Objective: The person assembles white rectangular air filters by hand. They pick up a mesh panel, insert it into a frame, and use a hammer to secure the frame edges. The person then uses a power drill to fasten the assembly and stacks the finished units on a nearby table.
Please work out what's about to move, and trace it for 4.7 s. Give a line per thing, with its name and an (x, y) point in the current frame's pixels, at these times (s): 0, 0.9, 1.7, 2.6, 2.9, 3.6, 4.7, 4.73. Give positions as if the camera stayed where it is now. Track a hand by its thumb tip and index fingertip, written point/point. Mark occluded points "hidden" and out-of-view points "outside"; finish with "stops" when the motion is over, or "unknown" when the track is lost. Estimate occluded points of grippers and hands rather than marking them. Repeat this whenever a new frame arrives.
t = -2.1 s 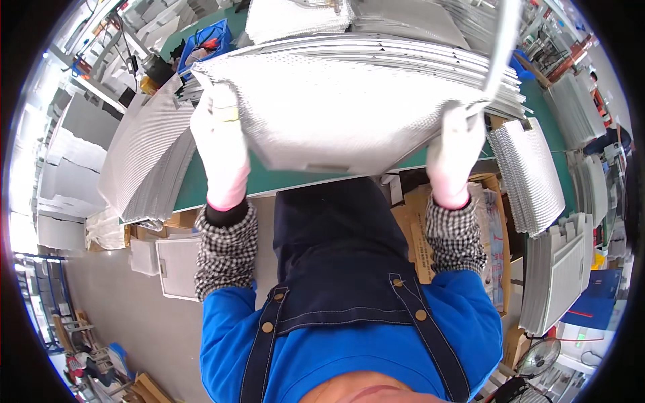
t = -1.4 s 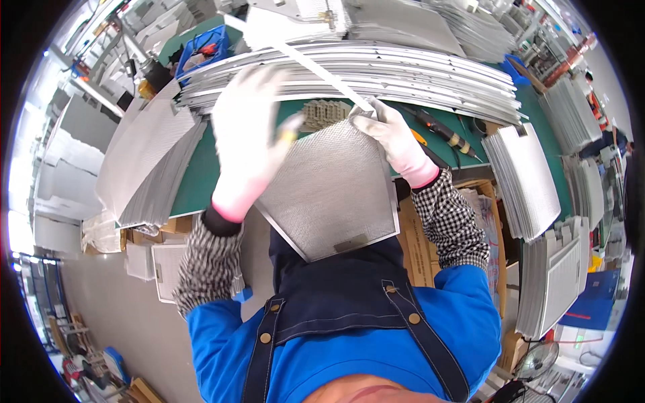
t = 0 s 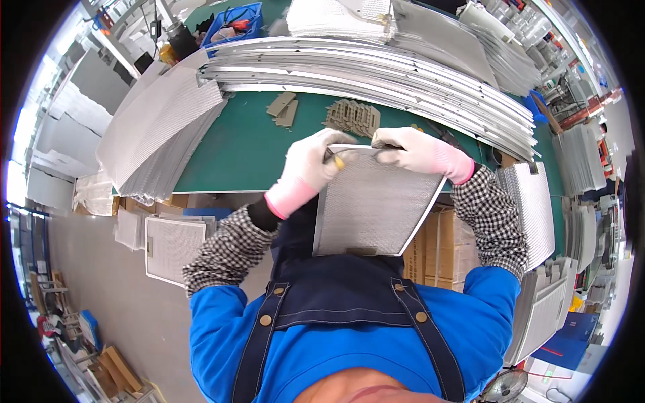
framed metal mesh filter: (373, 204) (372, 205) (363, 205) (303, 125) (294, 124) stops
black-handled hammer: (477, 176) (477, 176) (477, 176) (425, 145) (430, 133) (441, 102) (432, 149) (433, 153)
left hand: (359, 156)/(349, 140) (330, 160)/(331, 141) (309, 151)/(311, 157) (401, 118)/(393, 104) (391, 114)/(377, 90) (396, 122)/(374, 100) (393, 123)/(375, 113) (393, 124)/(375, 114)
right hand: (379, 159)/(375, 151) (374, 163)/(358, 143) (338, 158)/(331, 141) (413, 134)/(415, 133) (411, 120)/(407, 121) (445, 104)/(427, 84) (412, 139)/(413, 128) (412, 142)/(413, 129)

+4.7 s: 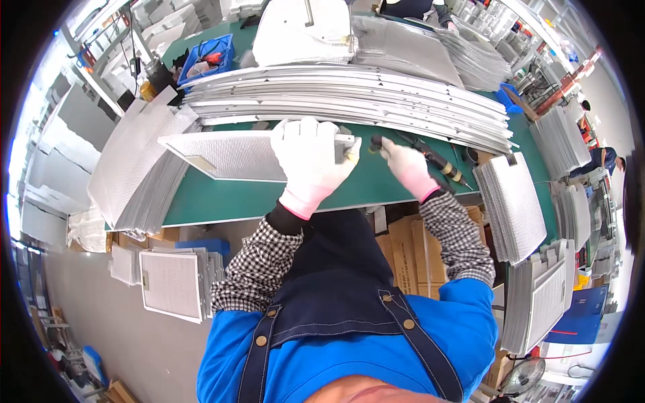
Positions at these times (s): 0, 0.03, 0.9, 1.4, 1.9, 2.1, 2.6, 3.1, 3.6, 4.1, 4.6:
framed metal mesh filter: (257, 156) (257, 156) (257, 150) (257, 154) (256, 153) (247, 153) (255, 150) (254, 147) (259, 145) (250, 154) (256, 224)
black-handled hammer: (400, 159) (403, 163) (412, 119) (420, 120) (402, 165) (393, 166) stops
power drill with gray screw feeder: (307, 10) (307, 10) (307, 10) (307, 10) (307, 10) (307, 10) (329, 18) (312, 38) (412, 62) (341, 63) (346, 101)
left hand: (354, 142)/(334, 135) (354, 142)/(334, 136) (344, 149)/(330, 128) (345, 145)/(323, 129) (352, 133)/(334, 131) (342, 127)/(323, 125) (352, 127)/(341, 116) (351, 132)/(346, 109) (351, 138)/(345, 127) (349, 142)/(336, 115) (169, 244)/(174, 233)
right hand: (382, 153)/(383, 142) (383, 156)/(383, 143) (383, 134)/(369, 115) (379, 135)/(366, 115) (386, 146)/(383, 126) outside outside outside outside outside outside

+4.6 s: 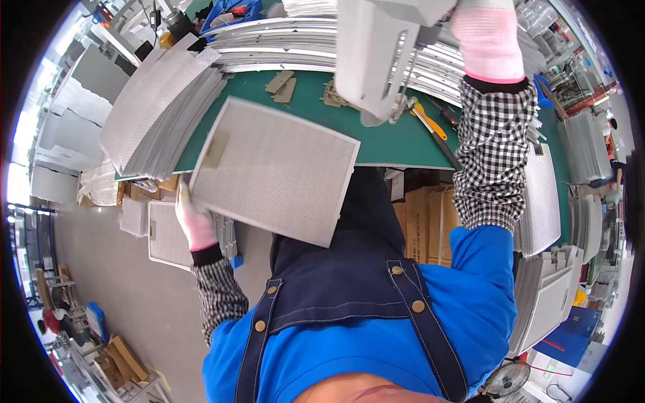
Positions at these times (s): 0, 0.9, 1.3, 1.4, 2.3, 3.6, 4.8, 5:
framed metal mesh filter: (274, 171) (347, 165) (346, 168) (348, 169) (326, 152) (316, 163) (325, 154) (329, 138)
power drill with gray screw feeder: (393, 40) (314, 17) (297, 22) (299, 26) (330, 4) outside stops
left hand: (180, 186)/(187, 174) (332, 127)/(337, 99) (331, 131)/(330, 109) (327, 137)/(325, 111) (278, 128)/(263, 107) (259, 136)/(269, 149) (265, 147)/(269, 149) (254, 132)/(262, 133)

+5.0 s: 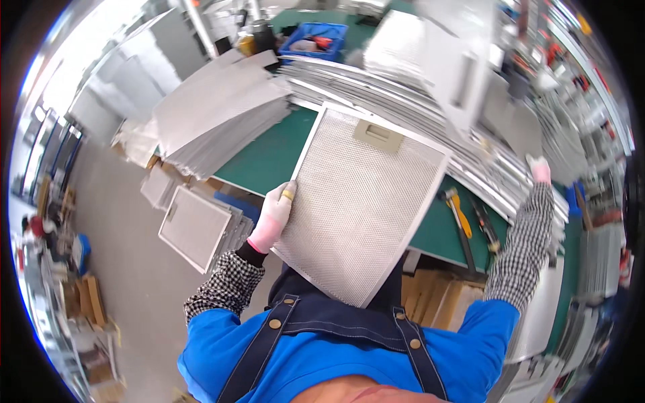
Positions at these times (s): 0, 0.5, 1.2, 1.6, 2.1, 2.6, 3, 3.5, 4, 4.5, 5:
framed metal mesh filter: (358, 204) (137, 209) (194, 235) (194, 235) (198, 238) (179, 250) (340, 250) (363, 264) (364, 264) (358, 261) (363, 256)
black-handled hammer: (461, 230) (461, 230) (461, 230) (461, 230) (461, 230) (461, 226) (454, 216) (351, 195) (354, 193) (352, 197) (467, 215)
left hand: (292, 183)/(298, 184) (123, 253)/(130, 248) (172, 268)/(176, 275) (131, 201)/(124, 201) (194, 269)/(195, 276) (144, 275)/(150, 280) (313, 197)/(310, 189) (363, 230)/(368, 201) (363, 232)/(367, 201) (360, 229)/(363, 200) (351, 221)/(350, 210)
right hand: (525, 153)/(529, 155) (535, 141)/(540, 144) (536, 161)/(541, 166) (523, 150)/(535, 153) (504, 204)/(508, 196) (464, 230)/(470, 223) (459, 224)/(467, 207) (371, 203)/(357, 185) (373, 201)/(355, 185) (369, 205)/(354, 188) (466, 222)/(472, 208)

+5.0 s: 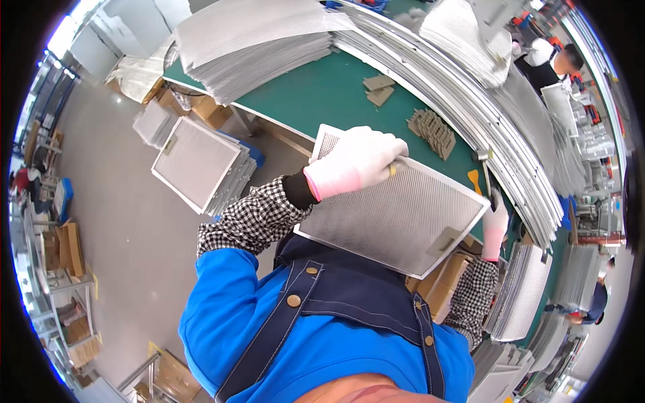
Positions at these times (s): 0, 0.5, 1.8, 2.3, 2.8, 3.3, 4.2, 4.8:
framed metal mesh filter: (388, 207) (335, 119) (197, 165) (216, 137) hidden hidden hidden hidden
black-handled hammer: (490, 191) (468, 199) stops
framed metal mesh filter: hidden (494, 394) (494, 394) (494, 394) (494, 394) (483, 391) outside outside
left hand: (396, 165)/(396, 154) (236, 81)/(237, 63) (174, 194)/(178, 202) (170, 83)/(159, 73) (443, 174)/(455, 159) (441, 192)/(458, 180) (438, 185)/(449, 177) (443, 189)/(454, 177)
right hand: (485, 198)/(492, 188) (519, 185)/(527, 180) (548, 154)/(551, 162) (549, 155)/(555, 158) (514, 341)/(516, 340) outside outside outside

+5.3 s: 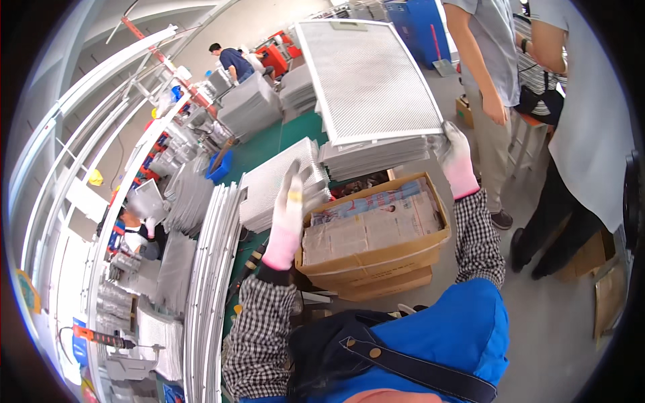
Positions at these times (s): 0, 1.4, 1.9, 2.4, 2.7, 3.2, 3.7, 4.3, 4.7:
framed metal mesh filter: (368, 83) (371, 161) (376, 142) (396, 90) (387, 86) (400, 104) (410, 98) (414, 104) (414, 104)
left hand: (297, 179)/(300, 165) (309, 204)/(317, 200) (324, 185)/(329, 179) (379, 136)/(373, 126) (374, 134)/(369, 125) (422, 169)/(414, 159) (422, 202)/(417, 186) (332, 313)/(335, 306) (319, 324)/(324, 316)
right hand: (447, 123)/(436, 122) (385, 94)/(382, 97) (384, 96)/(379, 99) (412, 95)/(404, 93) (503, 115)/(498, 108) (384, 39)/(373, 30) (379, 46)/(368, 44) (239, 178)/(241, 177) (284, 356)/(281, 353)

